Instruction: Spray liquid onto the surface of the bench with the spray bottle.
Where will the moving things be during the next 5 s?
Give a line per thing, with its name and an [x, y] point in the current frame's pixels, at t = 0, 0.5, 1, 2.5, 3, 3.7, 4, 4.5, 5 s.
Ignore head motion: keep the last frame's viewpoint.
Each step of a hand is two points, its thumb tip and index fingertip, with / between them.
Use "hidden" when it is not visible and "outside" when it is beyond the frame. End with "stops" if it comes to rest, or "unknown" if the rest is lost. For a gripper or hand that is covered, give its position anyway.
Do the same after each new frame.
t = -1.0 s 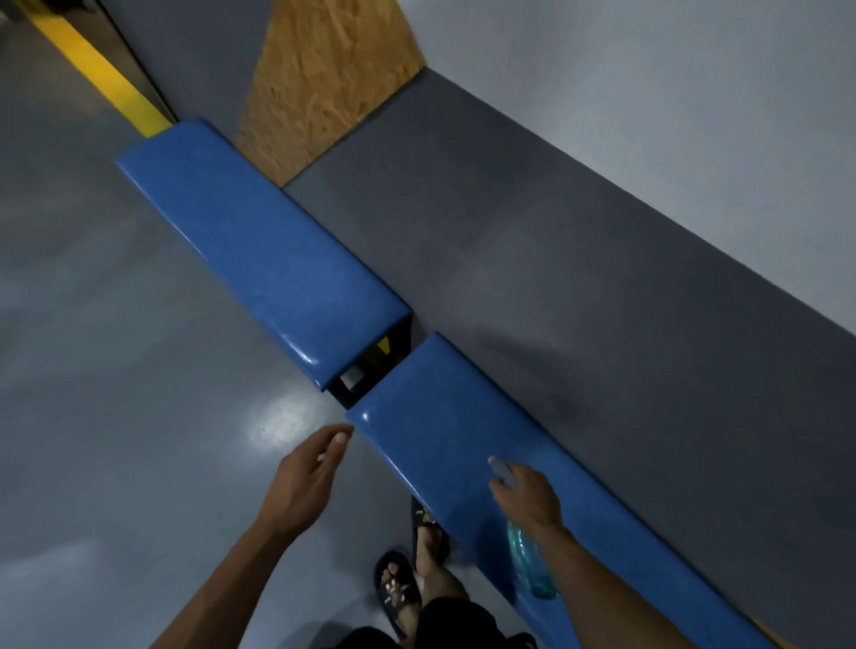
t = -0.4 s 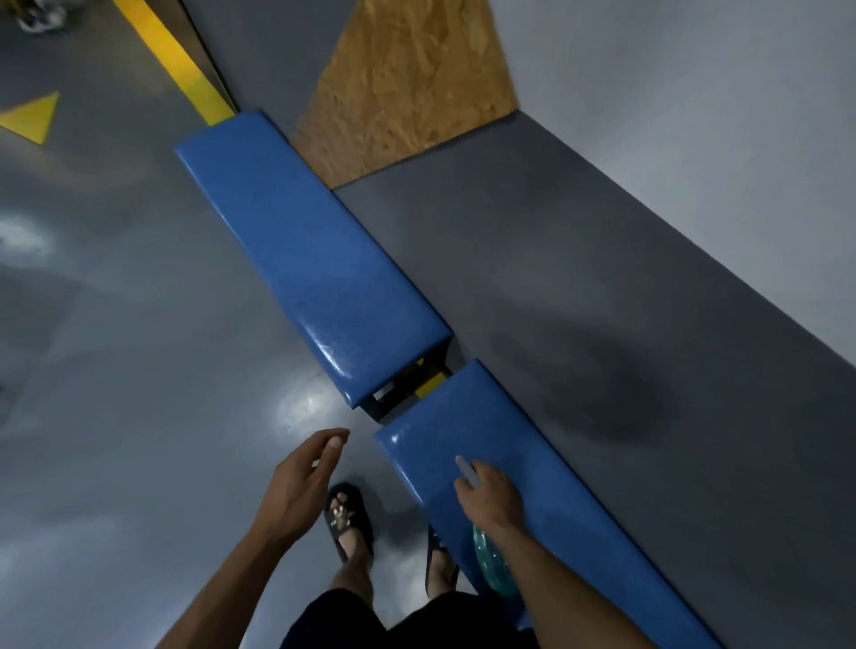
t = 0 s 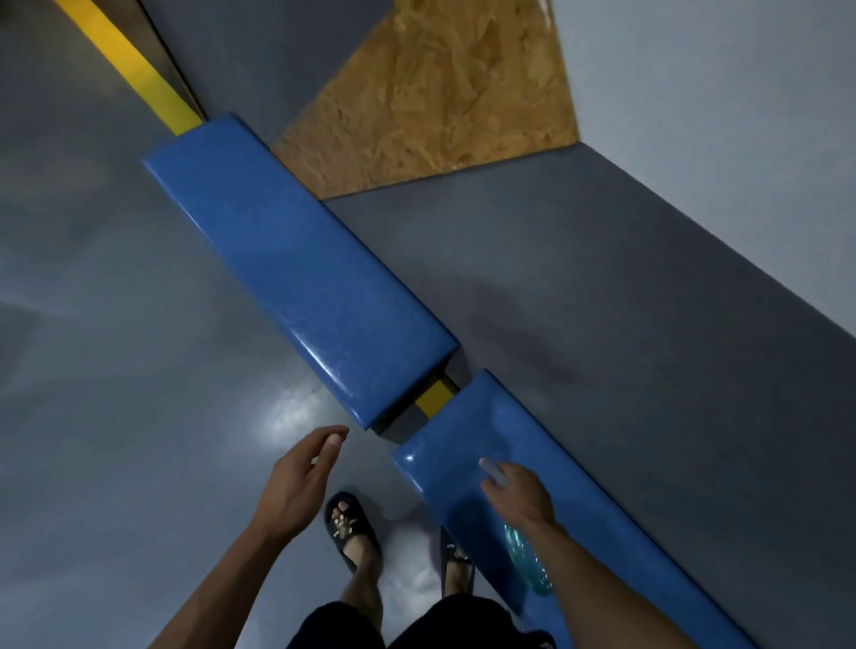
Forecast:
teal spray bottle: [523, 541] [413, 515] [417, 450] [290, 362] [284, 293] [252, 262] [281, 220] [183, 208] [179, 158]
left hand: [335, 437]/[349, 432] [237, 398]/[259, 394] [217, 366]/[240, 366] [126, 211]/[149, 219] [90, 162]/[114, 172] [135, 116]/[147, 118] [132, 106]/[145, 119] [77, 78]/[91, 85] [18, 46]/[37, 56]
right hand: [488, 479]/[496, 491] [387, 457]/[399, 468] [409, 386]/[415, 387] [282, 314]/[292, 323] [285, 245]/[293, 250] [247, 222]/[256, 234] [282, 180]/[287, 190] [181, 180]/[188, 187] [189, 122]/[197, 134]

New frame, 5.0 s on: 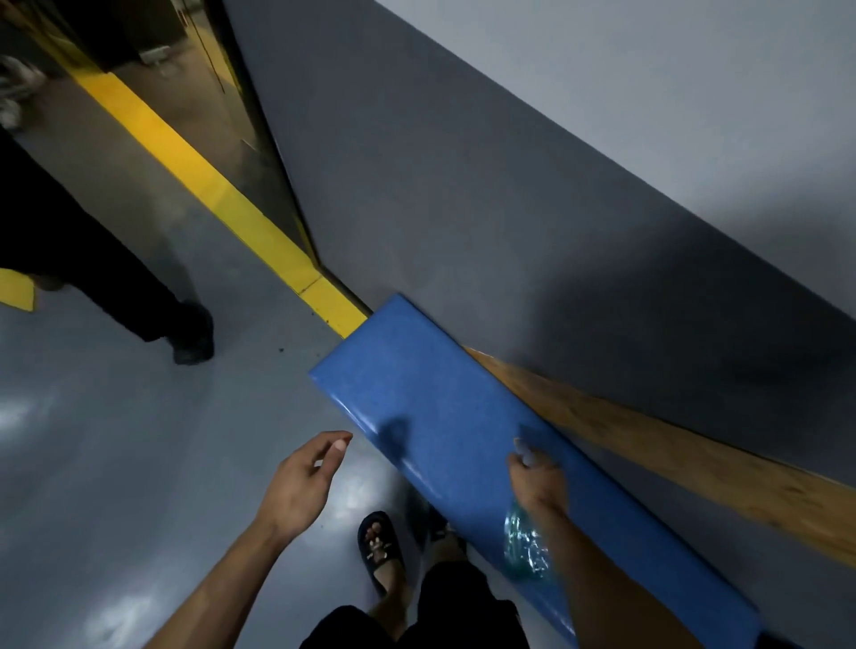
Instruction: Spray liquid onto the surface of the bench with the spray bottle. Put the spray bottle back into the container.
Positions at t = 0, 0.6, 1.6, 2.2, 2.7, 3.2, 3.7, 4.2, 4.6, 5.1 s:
teal spray bottle: [526, 527] [444, 503] [408, 369] [405, 458] [538, 639] outside hidden hidden hidden hidden
left hand: [341, 441]/[354, 438] [308, 368]/[322, 368] [256, 295]/[272, 296] [306, 288]/[320, 294] [549, 475]/[561, 487] outside unknown
right hand: [513, 456]/[513, 461] [407, 454]/[412, 466] [396, 321]/[399, 331] [408, 387]/[417, 392] [573, 573]/[564, 583] outside unknown

